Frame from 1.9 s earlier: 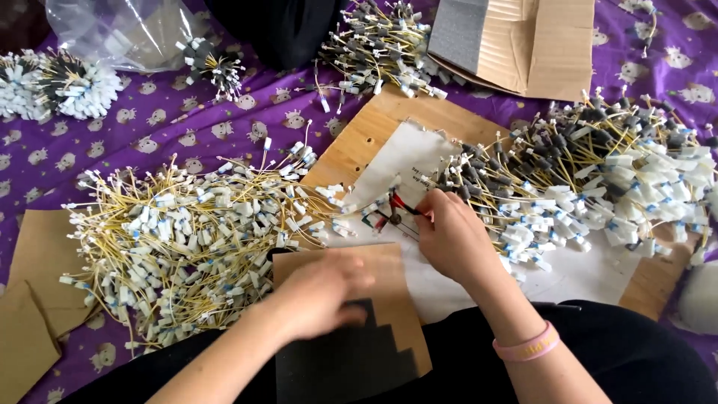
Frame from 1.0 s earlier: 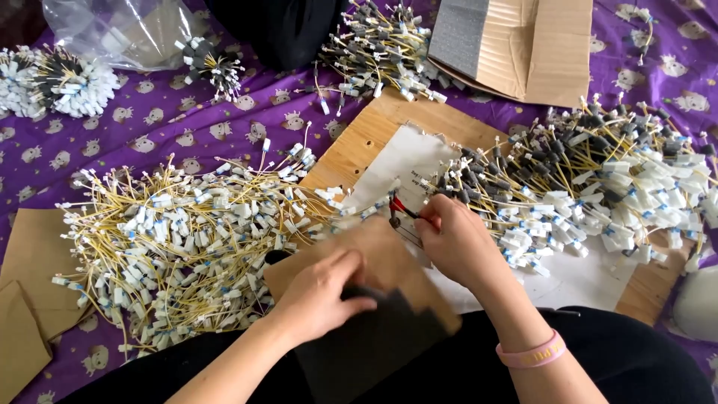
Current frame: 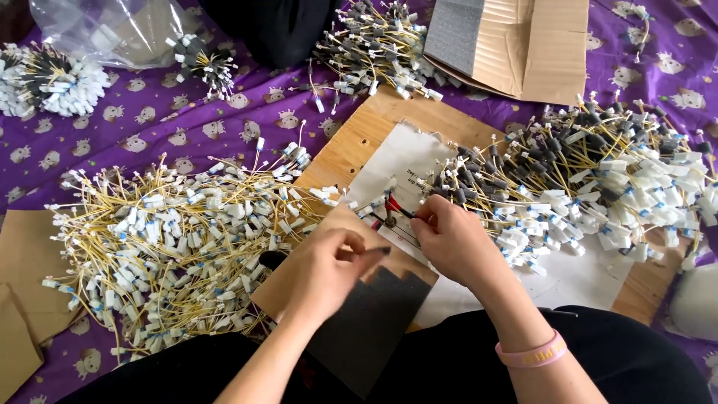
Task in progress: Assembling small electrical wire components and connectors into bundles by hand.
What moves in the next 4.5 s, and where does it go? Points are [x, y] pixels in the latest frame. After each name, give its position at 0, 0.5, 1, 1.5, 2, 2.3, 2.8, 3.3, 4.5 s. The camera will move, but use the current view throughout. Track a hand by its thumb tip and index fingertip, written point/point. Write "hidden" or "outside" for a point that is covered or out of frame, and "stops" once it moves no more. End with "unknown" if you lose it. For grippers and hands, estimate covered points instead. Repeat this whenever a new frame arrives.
yellow wire with white connectors: [413, 217] [412, 216] [413, 217] [413, 218] [413, 218] [413, 218] [414, 219] [391, 218] [394, 228]
small dark foam strip: [376, 252] [399, 219] [402, 221] [401, 219] [402, 221] [402, 221] [409, 222] [380, 207] [386, 228]
left hand: [384, 256]/[363, 253] [389, 222]/[385, 228] [390, 222]/[388, 228] [389, 222]/[388, 227] [394, 220]/[389, 228] [399, 214]/[392, 230] [410, 217]/[397, 234] [335, 178]/[382, 204] [386, 246]/[401, 198]
right hand: [417, 227]/[415, 224] [421, 227]/[414, 223] [422, 228]/[414, 225] [422, 229]/[414, 225] [424, 229]/[415, 225] [422, 229]/[415, 227] [422, 232]/[419, 220] [402, 225]/[389, 221] [402, 230]/[396, 235]

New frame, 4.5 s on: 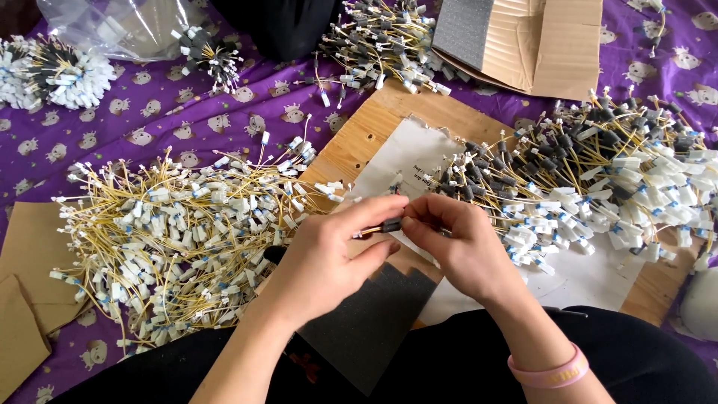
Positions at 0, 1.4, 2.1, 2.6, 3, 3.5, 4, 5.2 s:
yellow wire with white connectors: hidden hidden hidden [405, 204] [419, 211] stops
small dark foam strip: hidden hidden hidden hidden hidden [355, 291] [366, 273] [407, 218]
left hand: [392, 243]/[408, 195] [238, 242]/[247, 233] [316, 218]/[319, 205] [394, 187]/[390, 193] [363, 298]/[360, 263] [356, 304]/[343, 280] [369, 298]/[350, 267] [403, 222]/[398, 231]
right hand: [408, 228]/[402, 233] [462, 194]/[459, 183] [376, 226]/[364, 201] [418, 214]/[412, 209] [422, 226]/[423, 216] [418, 225]/[423, 212] [419, 226]/[422, 216] [427, 228]/[421, 218]

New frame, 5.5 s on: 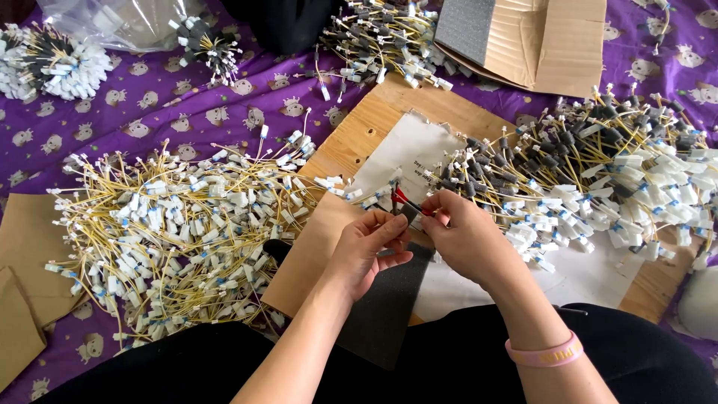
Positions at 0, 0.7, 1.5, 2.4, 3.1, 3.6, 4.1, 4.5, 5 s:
yellow wire with white connectors: [420, 209] [416, 209] [397, 211] [391, 210] [396, 233] [447, 207] hidden hidden hidden
small dark foam strip: [408, 213] [407, 216] [393, 196] [379, 203] [387, 234] hidden hidden hidden hidden
left hand: [404, 218]/[399, 227] [410, 205]/[402, 223] [352, 179]/[394, 205] [342, 183]/[365, 177] [388, 250]/[405, 212] [308, 203]/[313, 182] [239, 242]/[240, 251] [236, 248]/[239, 250] [230, 229]/[239, 227]
right hand: [429, 222]/[424, 213] [427, 224]/[422, 215] [407, 216]/[407, 215] [397, 217]/[394, 215] [405, 226]/[399, 242] [453, 204]/[445, 198] [472, 191]/[476, 167] [456, 186]/[441, 174] [405, 220]/[389, 208]

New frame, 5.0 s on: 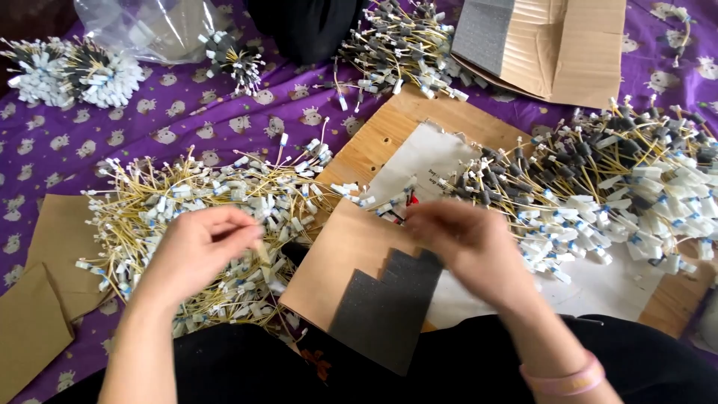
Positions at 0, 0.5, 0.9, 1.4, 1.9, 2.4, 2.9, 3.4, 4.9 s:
yellow wire with white connectors: [263, 246] [393, 222] [426, 208] [437, 221] [436, 218] [437, 221] [435, 221] [434, 221] [417, 221]
small dark foam strip: hidden hidden hidden hidden hidden [366, 293] [370, 263] [422, 224] [407, 215]
left hand: [252, 234]/[260, 232] [387, 207]/[394, 200] [414, 185]/[413, 192] [387, 260]/[374, 257] [363, 305]/[356, 282] [364, 309]/[352, 280] [385, 283]/[359, 259] [417, 228]/[412, 232] [384, 189]/[407, 209]
right hand: [421, 229]/[405, 217] [406, 242]/[393, 242] [440, 216]/[434, 205] [436, 231]/[431, 216] [439, 230]/[435, 214] [439, 231]/[434, 218] [434, 234]/[431, 218] [436, 234]/[433, 219] [428, 229]/[422, 226]

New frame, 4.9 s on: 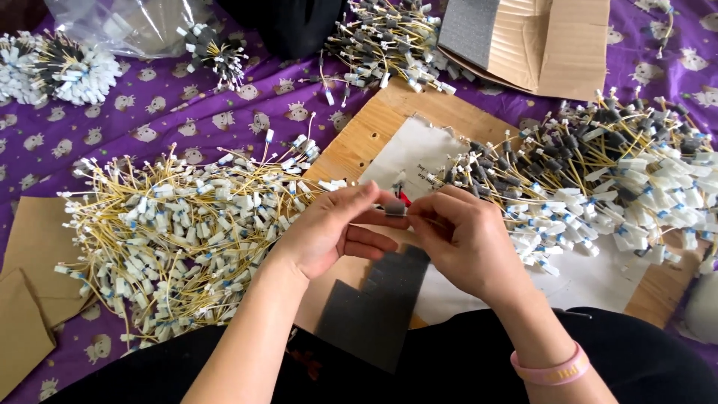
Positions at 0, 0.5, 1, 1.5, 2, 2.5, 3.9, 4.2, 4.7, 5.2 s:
yellow wire with white connectors: [404, 213] [398, 213] [396, 223] [404, 234] hidden hidden hidden hidden hidden hidden
small dark foam strip: [394, 208] [390, 210] [387, 220] [397, 235] hidden hidden hidden hidden hidden hidden
small dark foam strip: hidden hidden hidden hidden hidden hidden hidden hidden [349, 302] [398, 236]
left hand: [371, 181]/[394, 202] [390, 217]/[381, 193] [356, 185]/[380, 186] [399, 249]/[415, 210] [360, 235]/[370, 218] [263, 257]/[267, 245] [395, 193]/[396, 200] [351, 311]/[345, 274] [346, 313]/[342, 284] [401, 246]/[393, 245]
right hand: [415, 221]/[410, 219] [412, 223]/[406, 218] [406, 227]/[403, 230] [406, 225]/[407, 240] [434, 225]/[423, 217] [470, 198]/[479, 169] [423, 222]/[422, 212] [429, 222]/[426, 214] [428, 221]/[426, 212] [431, 228]/[423, 219]

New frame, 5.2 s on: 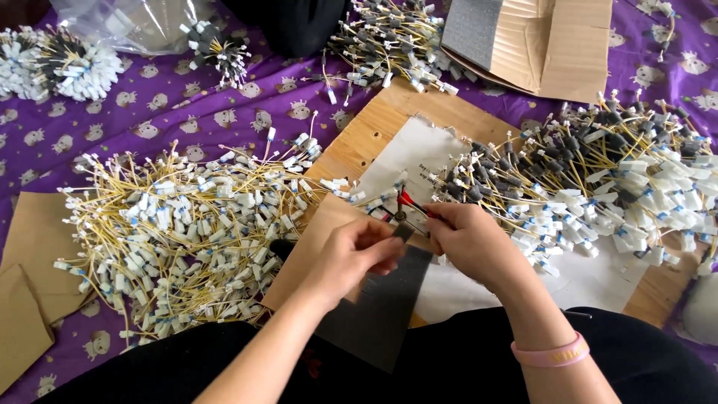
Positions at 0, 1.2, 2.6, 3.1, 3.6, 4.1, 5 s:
yellow wire with white connectors: [424, 210] [426, 208] [409, 222] [411, 232] hidden hidden hidden
small dark foam strip: [402, 233] [417, 212] [402, 223] hidden hidden hidden hidden
left hand: [404, 243]/[397, 242] [401, 227]/[403, 253] [395, 229]/[411, 185] [402, 246]/[409, 248] [233, 255]/[234, 255] [216, 228]/[218, 229] [411, 166]/[402, 191]
right hand: [434, 225]/[427, 217] [434, 217]/[433, 215] [419, 227]/[412, 234] [420, 241]/[409, 254] [475, 200]/[484, 168] [463, 195]/[463, 171] [427, 215]/[425, 205]

